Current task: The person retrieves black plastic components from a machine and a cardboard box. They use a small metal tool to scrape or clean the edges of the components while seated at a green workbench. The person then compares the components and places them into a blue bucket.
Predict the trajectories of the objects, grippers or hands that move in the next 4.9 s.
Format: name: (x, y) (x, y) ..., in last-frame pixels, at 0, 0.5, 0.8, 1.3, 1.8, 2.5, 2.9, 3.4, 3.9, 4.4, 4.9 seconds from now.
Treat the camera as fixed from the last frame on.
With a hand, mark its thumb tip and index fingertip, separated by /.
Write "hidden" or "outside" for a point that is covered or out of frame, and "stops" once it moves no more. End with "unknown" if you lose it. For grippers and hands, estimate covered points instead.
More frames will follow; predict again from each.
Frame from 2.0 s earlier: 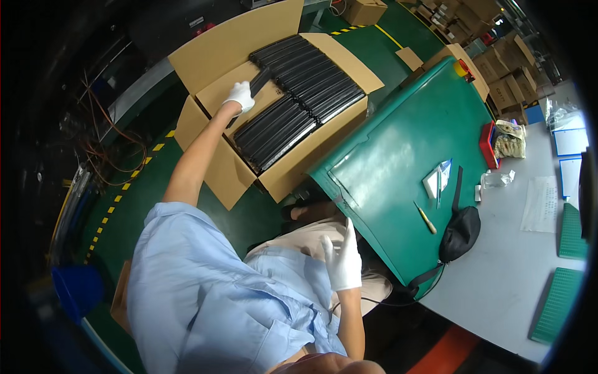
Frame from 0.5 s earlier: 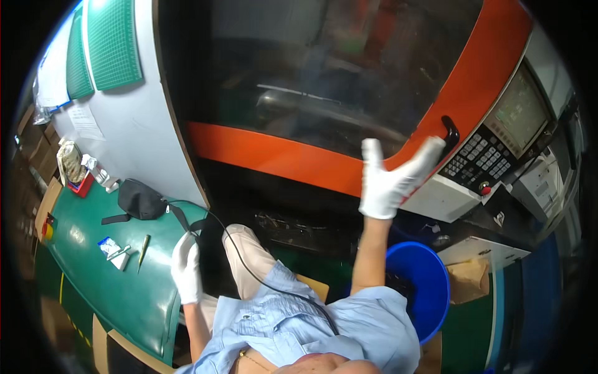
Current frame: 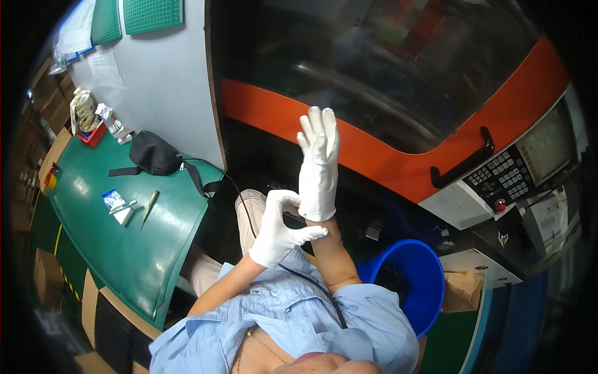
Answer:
orange sliding machine door with window: (383, 89) (383, 89) (389, 67) (371, 34) outside (201, 0) outside outside outside outside (213, 4)
thin black plastic sprue: hidden hidden hidden hidden hidden (381, 4) (381, 4) (380, 8) (376, 12) (386, 5) outside
left hand: (320, 223)/(303, 205) (363, 250)/(366, 240) (300, 148)/(297, 144) (390, 137)/(387, 107) (298, 74)/(282, 90) (251, 75)/(239, 88) (265, 70)/(250, 85) (262, 73)/(248, 89) (260, 72)/(250, 88) (265, 72)/(250, 87) (268, 75)/(252, 88)
right hand: (327, 136)/(327, 110) (449, 175)/(444, 144) (457, 160)/(460, 162) (420, 137)/(412, 126) (387, 18)/(384, 19) (374, 5)/(372, 7) (386, 9)/(383, 12) (385, 9)/(381, 8) (376, 17)/(380, 17) (390, 2)/(390, 4) outside

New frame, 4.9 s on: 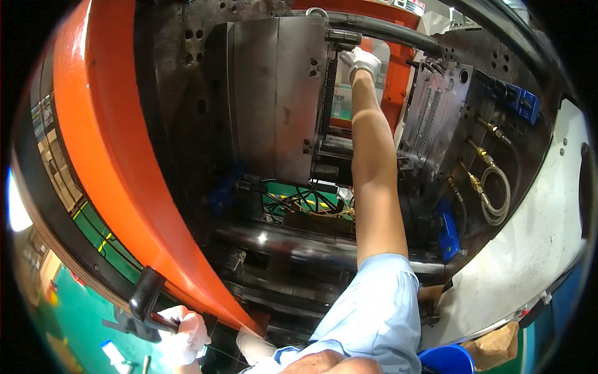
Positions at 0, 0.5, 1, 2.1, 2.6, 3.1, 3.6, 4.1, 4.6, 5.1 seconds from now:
orange sliding machine door with window: (112, 196) (134, 186) (176, 236) (83, 237) (92, 275) (110, 318) (183, 185) (348, 244) (358, 259) (244, 283)
thin black plastic sprue: (341, 56) (384, 69) outside hidden hidden hidden hidden hidden hidden hidden
black plastic grille strip: (329, 95) (329, 95) hidden (324, 99) (359, 112) (365, 106) (440, 181) hidden hidden outside
black plastic grille strip: hidden hidden hidden hidden (328, 93) (343, 95) (393, 172) (504, 373) outside outside
left hand: (190, 316)/(181, 332) (198, 313)/(187, 324) (192, 299)/(186, 317) (190, 324)/(184, 336) (186, 314)/(185, 327) (183, 310)/(188, 319) (203, 335)/(227, 326) (423, 365)/(424, 355) (473, 357)/(464, 346) outside/(337, 361)
right hand: (342, 53)/(353, 53) (407, 57)/(401, 60) (468, 354)/(467, 338) (322, 60)/(329, 58) (343, 63)/(347, 63) (348, 59)/(347, 64) (406, 94)/(410, 112) unknown

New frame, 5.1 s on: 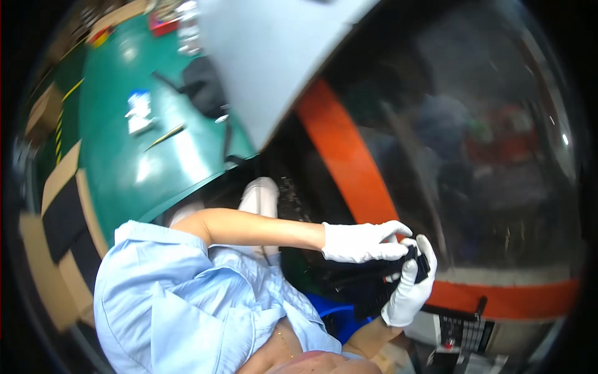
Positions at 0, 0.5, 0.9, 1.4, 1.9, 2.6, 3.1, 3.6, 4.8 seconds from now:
black plastic grille strip: (378, 295) (237, 222) (166, 172) (161, 176) stops
black plastic grille strip: (378, 270) (159, 187) (156, 245) (156, 237) (150, 235) (167, 232) hidden hidden (177, 235)
white sponge in blue wrapper: (139, 112) (139, 112) (139, 112) (139, 112) (139, 112) (154, 152) (169, 214) (164, 210) (174, 155)
slim green utility knife: (140, 113) (140, 113) (140, 113) (144, 115) (147, 116) (153, 116) stops
left hand: (400, 258)/(407, 237) (163, 182)/(152, 178) (148, 227)/(142, 229) (148, 218)/(143, 216) (144, 218)/(136, 216) (159, 217)/(152, 224) (175, 229)/(164, 217) (174, 222)/(164, 218) (169, 224)/(164, 228)
right hand: (410, 259)/(421, 238) (168, 160)/(163, 137) (148, 212)/(137, 193) (150, 123)/(160, 121) (148, 116)/(159, 104) (145, 182)/(152, 166) (161, 230)/(154, 217) (160, 229)/(155, 209) (165, 187)/(173, 166)

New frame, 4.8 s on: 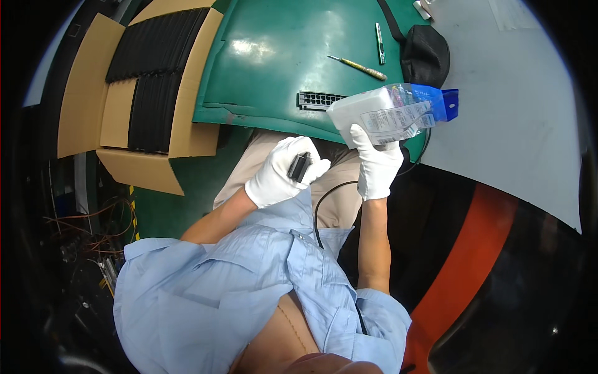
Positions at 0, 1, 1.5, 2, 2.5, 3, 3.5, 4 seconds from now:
black plastic grille strip: (299, 167) (289, 154) (289, 156) (284, 152) (287, 210) (261, 164) (255, 170) (274, 179)
white sponge in blue wrapper: (391, 112) (340, 21) stops
slim green utility knife: (379, 43) (379, 35) (364, 4) (337, 17) (351, 30) stops
yellow-handled metal scraper: (360, 67) (360, 67) (360, 67) (360, 67) (367, 67) (321, 204) (288, 230) (285, 208)
left hand: (321, 166)/(312, 166) (313, 152)/(300, 152) (313, 153)/(301, 153) (313, 149)/(298, 150) (328, 201)/(309, 201) (299, 197)/(318, 181) (242, 142)/(265, 139) (286, 160)/(293, 165)
right hand: (350, 128)/(371, 113) (369, 41)/(389, 48) (361, 25)/(371, 8) (352, 37)/(357, 31) (368, 78)/(368, 63) (299, 209)/(305, 200) (268, 216)/(278, 205) (288, 211)/(292, 205)

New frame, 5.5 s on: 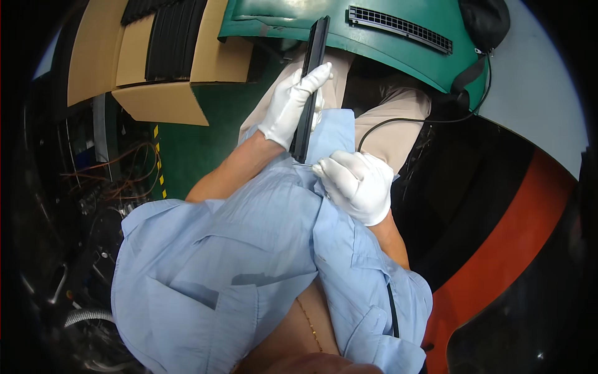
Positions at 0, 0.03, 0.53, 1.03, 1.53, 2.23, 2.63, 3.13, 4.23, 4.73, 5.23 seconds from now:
black plastic grille strip: (309, 92) (309, 92) (315, 117) (323, 123) (324, 123) (345, 116) (395, 83) (321, 62) (336, 130) (344, 132) (347, 148)
yellow-handled metal scraper: (314, 167) (314, 166) (322, 152) (356, 106) (381, 72) (418, 97) (480, 124) hidden (366, 130) (351, 164) (373, 129)
left hand: (319, 65)/(331, 80) (317, 64)/(331, 81) (299, 92)/(319, 124) (309, 100)/(323, 140) (312, 101)/(320, 143) (330, 116)/(330, 105) (328, 59)/(324, 55) (327, 28)/(341, 55) (331, 74)/(329, 133) (341, 85)/(334, 133) (340, 91)/(341, 143)
right hand: (320, 172)/(326, 167) (321, 170)/(327, 165) (332, 157)/(335, 156) (360, 116)/(368, 118) (384, 85)/(391, 84) (420, 57)/(366, 58) (405, 106)/(434, 58) (334, 151)/(356, 107) (371, 136)/(379, 124) (367, 178)/(362, 161) (377, 145)/(380, 133)

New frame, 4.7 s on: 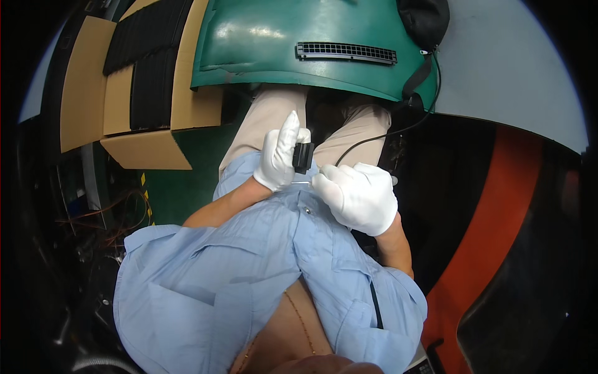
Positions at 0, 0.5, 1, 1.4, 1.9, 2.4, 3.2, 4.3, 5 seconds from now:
black plastic grille strip: (303, 157) (308, 170) (309, 111) (253, 98) (271, 109) (269, 107) (281, 147) (284, 130) (296, 148)
yellow-handled metal scraper: (309, 182) (321, 149) (358, 165) (320, 157) (278, 151) (278, 176) (300, 124) (303, 121) (314, 162)
left hand: (292, 118)/(296, 160) (293, 123)/(304, 167) (292, 53)/(265, 14) (256, 59)/(271, 68) (281, 68)/(290, 88) (265, 62)/(282, 90) (268, 115)/(280, 154) (262, 83)/(283, 133) (289, 104)/(291, 150)
right hand: (330, 193)/(320, 179) (333, 162)/(332, 151) (319, 153)/(328, 148) (290, 156)/(298, 135) (296, 162)/(284, 147) (295, 185)/(287, 173) (320, 138)/(310, 122) (313, 131)/(312, 115) (331, 173)/(320, 160)

